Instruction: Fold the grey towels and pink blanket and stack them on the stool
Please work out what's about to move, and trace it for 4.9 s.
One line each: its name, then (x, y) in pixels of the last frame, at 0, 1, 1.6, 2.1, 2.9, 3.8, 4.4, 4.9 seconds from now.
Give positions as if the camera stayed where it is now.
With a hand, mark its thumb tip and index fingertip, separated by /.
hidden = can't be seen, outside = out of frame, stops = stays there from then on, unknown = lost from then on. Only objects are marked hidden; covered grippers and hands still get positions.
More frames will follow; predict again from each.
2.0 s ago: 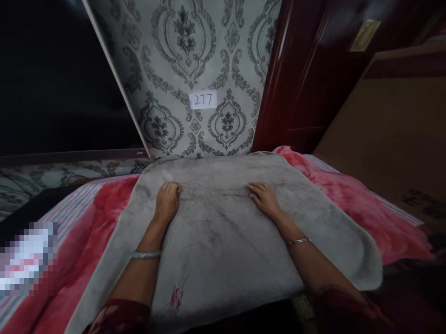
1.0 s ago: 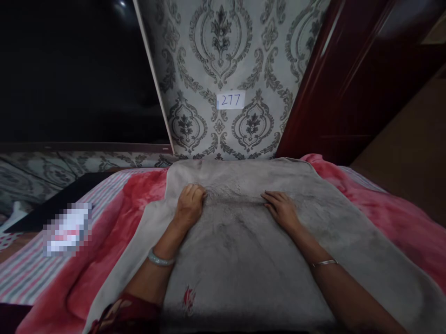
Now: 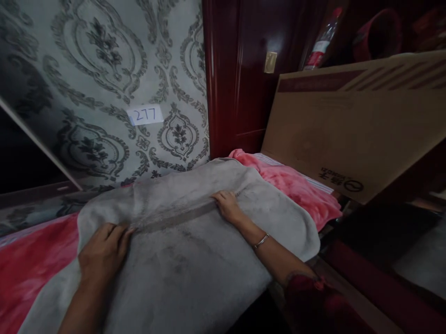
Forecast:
grey towel with small embroidery: (192, 241) (191, 238) (196, 233) (195, 233) (196, 231) (193, 257) stops
left hand: (129, 230)/(129, 229) (125, 229)/(124, 231) (124, 229)/(124, 232) (124, 229)/(124, 230) (126, 229)/(127, 233) (133, 232)/(132, 236) (79, 261)/(75, 269) (65, 264)/(67, 270)
right hand: (216, 201)/(209, 197) (246, 181)/(240, 181) (261, 177)/(256, 173) (255, 173)/(257, 175) (263, 178)/(261, 177) (218, 207)/(215, 205) (222, 210)/(220, 208) (220, 210)/(219, 208)

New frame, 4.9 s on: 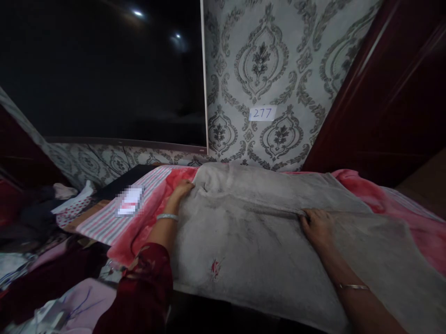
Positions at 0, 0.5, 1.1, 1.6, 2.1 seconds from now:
left hand: (193, 185)/(193, 189) (182, 181)/(182, 182) (207, 189)/(208, 190) (206, 177)/(205, 177) (201, 180)/(202, 181)
right hand: (300, 214)/(298, 212) (301, 214)/(298, 211) (301, 212)/(296, 208) (334, 208)/(328, 202) (394, 222)/(384, 220)

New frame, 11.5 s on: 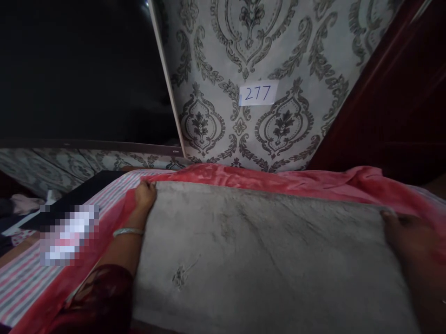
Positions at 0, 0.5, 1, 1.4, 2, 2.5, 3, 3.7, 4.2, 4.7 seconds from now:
grey towel with small embroidery: (251, 252) (250, 250) (249, 249) (246, 246) (262, 256) stops
left hand: (153, 183)/(153, 185) (153, 181)/(153, 184) (152, 179)/(151, 183) (153, 179)/(152, 182) (232, 223)/(234, 202) (199, 242)/(202, 218) (158, 246)/(158, 222) (156, 248)/(156, 223) (149, 255)/(150, 229) (165, 242)/(164, 222)
right hand: (382, 210)/(384, 215) (383, 209)/(383, 213) (384, 208)/(384, 211) (384, 208)/(384, 210) (292, 227)/(290, 206) (342, 258)/(336, 233) (402, 292)/(399, 262) (407, 296)/(402, 266) unknown

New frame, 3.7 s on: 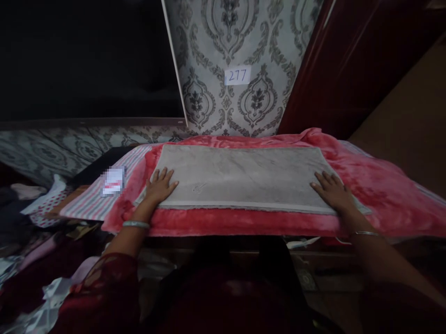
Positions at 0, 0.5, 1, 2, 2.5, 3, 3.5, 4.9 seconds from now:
left hand: (175, 182)/(171, 171) (171, 187)/(167, 175) (181, 177)/(176, 169) (175, 156)/(169, 150) (178, 186)/(176, 173) (169, 196)/(168, 184) (192, 193)/(193, 187) (269, 159)/(266, 149)

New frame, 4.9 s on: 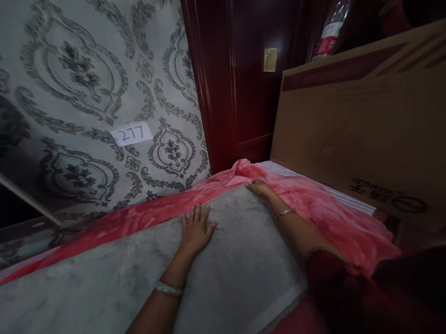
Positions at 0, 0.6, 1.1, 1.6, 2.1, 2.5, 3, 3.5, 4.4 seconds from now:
grey towel with small embroidery: (167, 274) (166, 274) (170, 269) (163, 271) (164, 274) (147, 297) (146, 297) (154, 300) (167, 306)
left hand: (214, 223)/(207, 208) (214, 222)/(206, 208) (214, 221)/(206, 206) (235, 247)/(235, 228) (257, 299)/(269, 274) outside/(268, 302) (216, 275)/(218, 248) (252, 245)/(249, 221) (232, 239)/(223, 220)
right hand: (246, 184)/(249, 188) (250, 188)/(253, 191) (285, 221)/(287, 220) (293, 230)/(298, 228) (300, 233)/(305, 232) (303, 237)/(308, 234) (287, 216)/(292, 218) unknown

